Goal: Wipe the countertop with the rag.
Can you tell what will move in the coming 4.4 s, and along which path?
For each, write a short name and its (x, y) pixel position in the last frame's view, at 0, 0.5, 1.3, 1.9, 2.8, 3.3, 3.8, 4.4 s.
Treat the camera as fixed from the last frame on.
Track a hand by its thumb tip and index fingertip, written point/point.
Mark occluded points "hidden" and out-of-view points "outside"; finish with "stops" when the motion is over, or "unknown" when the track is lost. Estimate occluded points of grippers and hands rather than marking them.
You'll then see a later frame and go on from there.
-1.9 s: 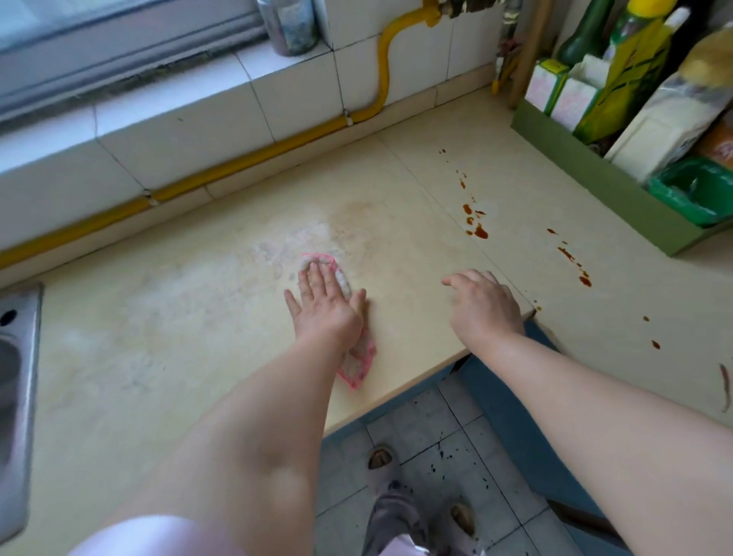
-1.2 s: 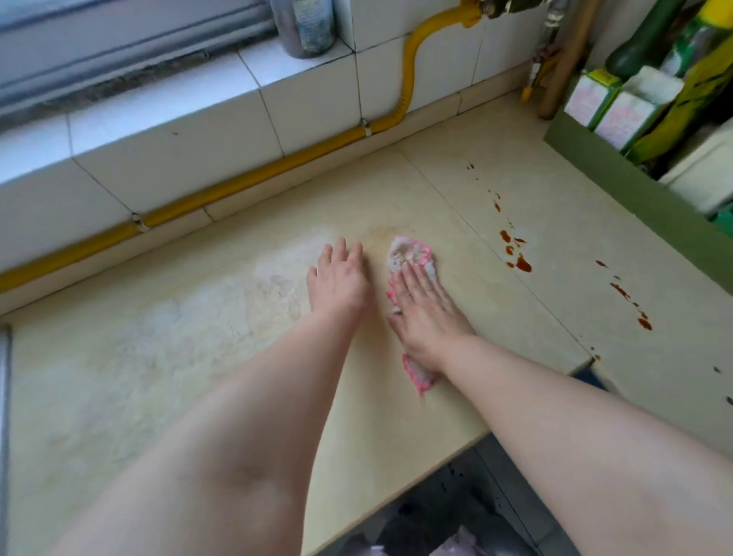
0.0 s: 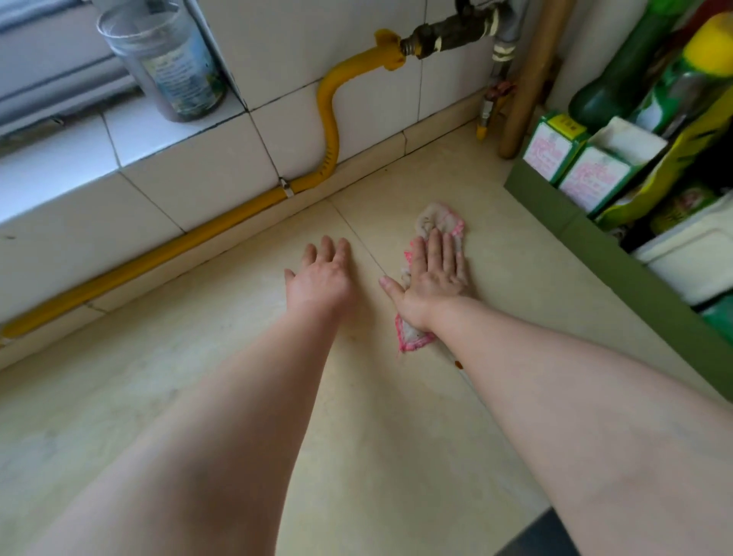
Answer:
white rag with pink trim: (433, 277) (496, 364) (419, 300) (408, 217) (466, 403) (398, 476) (423, 453) (373, 286)
left hand: (339, 271)/(341, 233) (339, 318)/(349, 282) (334, 290)/(348, 241) (361, 250)/(357, 223) (348, 344)/(367, 340) (339, 371)/(359, 369) (438, 448)/(462, 416) (373, 294)/(354, 250)
right hand: (382, 274)/(421, 232) (459, 349)/(495, 310) (398, 301)/(408, 255) (387, 222)/(402, 185) (436, 399)/(473, 348) (399, 447)/(390, 423) (489, 420)/(492, 384) (561, 341)/(523, 318)

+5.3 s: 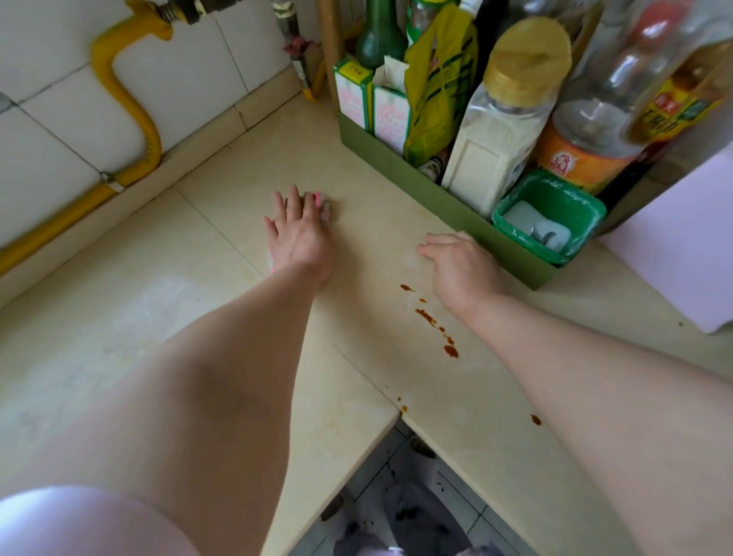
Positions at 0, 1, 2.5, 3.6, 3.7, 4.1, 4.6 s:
white rag with pink trim: (314, 218) (438, 371) (506, 418) (566, 459) (566, 460) (575, 451) (642, 417)
left hand: (319, 209)/(307, 190) (392, 331)/(394, 289) (402, 375)/(442, 336) (423, 371)/(444, 343) (452, 375)/(467, 354) (547, 424)/(525, 407) (571, 314)/(586, 324)
right hand: (452, 256)/(419, 235) (482, 368)/(474, 326) (488, 434)/(520, 374) (631, 451)/(592, 465) (632, 442)/(595, 452) (659, 430)/(615, 428) outside

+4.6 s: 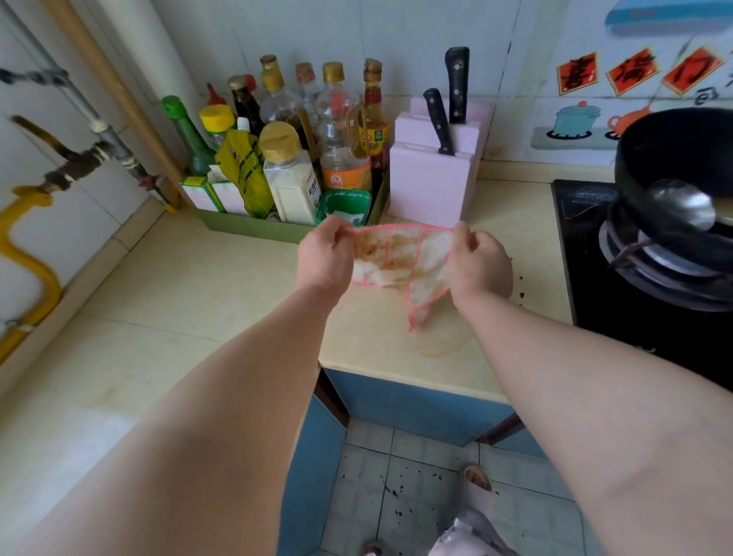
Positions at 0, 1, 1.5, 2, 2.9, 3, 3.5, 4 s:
white rag with pink trim: (401, 264) (394, 314) (464, 271) (510, 279) (335, 347) (346, 355) (470, 339) (472, 275)
left hand: (342, 233)/(354, 236) (333, 286)/(352, 264) (382, 272)/(396, 253) (383, 270)/(397, 254) (230, 348)/(253, 319) (250, 340)/(275, 315) (377, 308)/(394, 293) (388, 266)/(392, 248)
right hand: (467, 226)/(460, 253) (365, 314)/(371, 279) (435, 271)/(448, 241) (494, 278)/(516, 255) (307, 353)/(322, 314) (322, 357)/(337, 318) (449, 337)/(480, 310) (448, 272)/(473, 248)

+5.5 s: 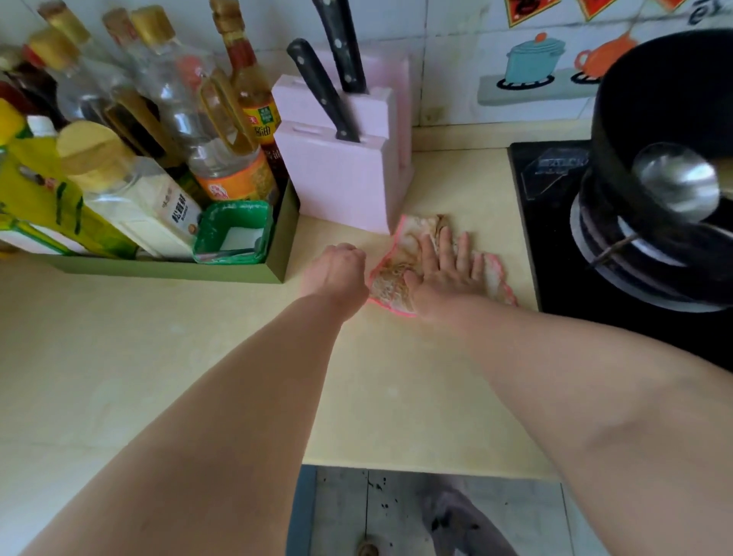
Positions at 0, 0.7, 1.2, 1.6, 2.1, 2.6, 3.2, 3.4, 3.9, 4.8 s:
white rag with pink trim: (433, 269) (456, 188) (472, 252) (349, 348) (105, 522) outside outside outside outside outside
left hand: (348, 275)/(360, 260) (354, 224)/(361, 222) (345, 293)/(354, 248) (184, 419)/(206, 373) outside outside outside outside outside outside
right hand: (409, 268)/(427, 231) (435, 188)/(456, 162) (455, 253)/(484, 224) (318, 354)/(343, 311) outside/(68, 484) outside outside outside outside outside

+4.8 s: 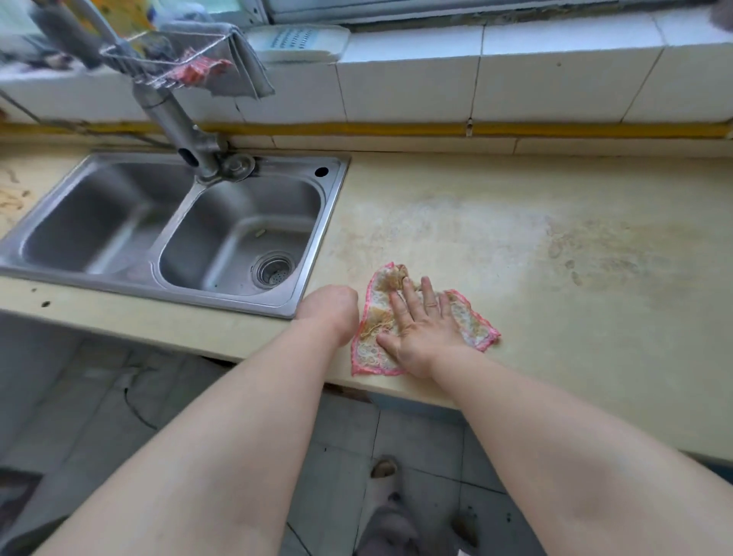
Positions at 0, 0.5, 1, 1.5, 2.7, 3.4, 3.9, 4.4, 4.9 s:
white rag with pink trim: (410, 324) (279, 335) (144, 314) (40, 293) outside (12, 199) outside outside outside
left hand: (338, 306)/(347, 305) (203, 336)/(218, 326) (17, 350)/(54, 334) outside outside (22, 194)/(25, 174) outside outside outside
right hand: (379, 330)/(392, 287) (247, 361)/(239, 327) (109, 335)/(111, 305) (1, 313)/(8, 288) outside (37, 178)/(39, 170) (27, 182)/(29, 167) outside outside

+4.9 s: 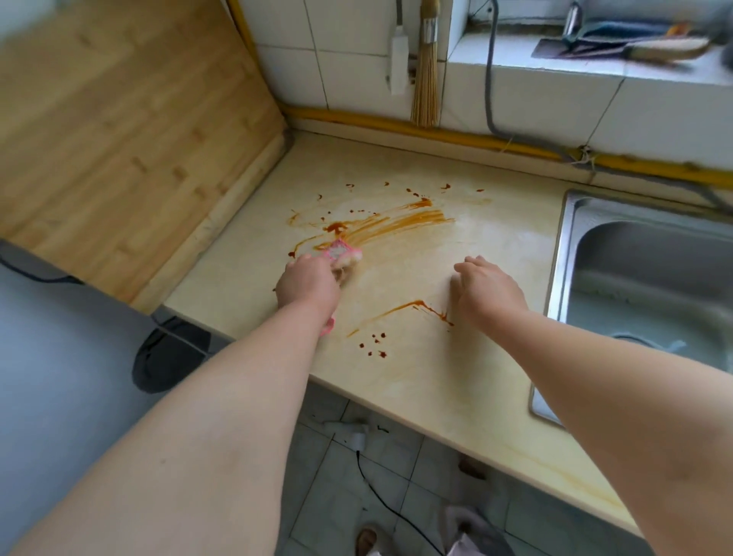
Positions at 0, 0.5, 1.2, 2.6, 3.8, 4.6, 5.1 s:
white rag with pink trim: (329, 275) (398, 285) (458, 306) (273, 269) (390, 294) (357, 305) (324, 264)
left hand: (325, 282)/(324, 267) (415, 275)/(398, 239) (502, 329)/(481, 287) (307, 242)/(275, 231) (420, 287)/(407, 252) (368, 308)/(355, 266) (343, 268)/(316, 245)
right hand: (475, 281)/(458, 267) (524, 284)/(507, 272) (537, 286)/(526, 276) (423, 260)/(398, 244) (465, 288)/(450, 285) (465, 316)/(452, 314) (475, 269)/(459, 253)

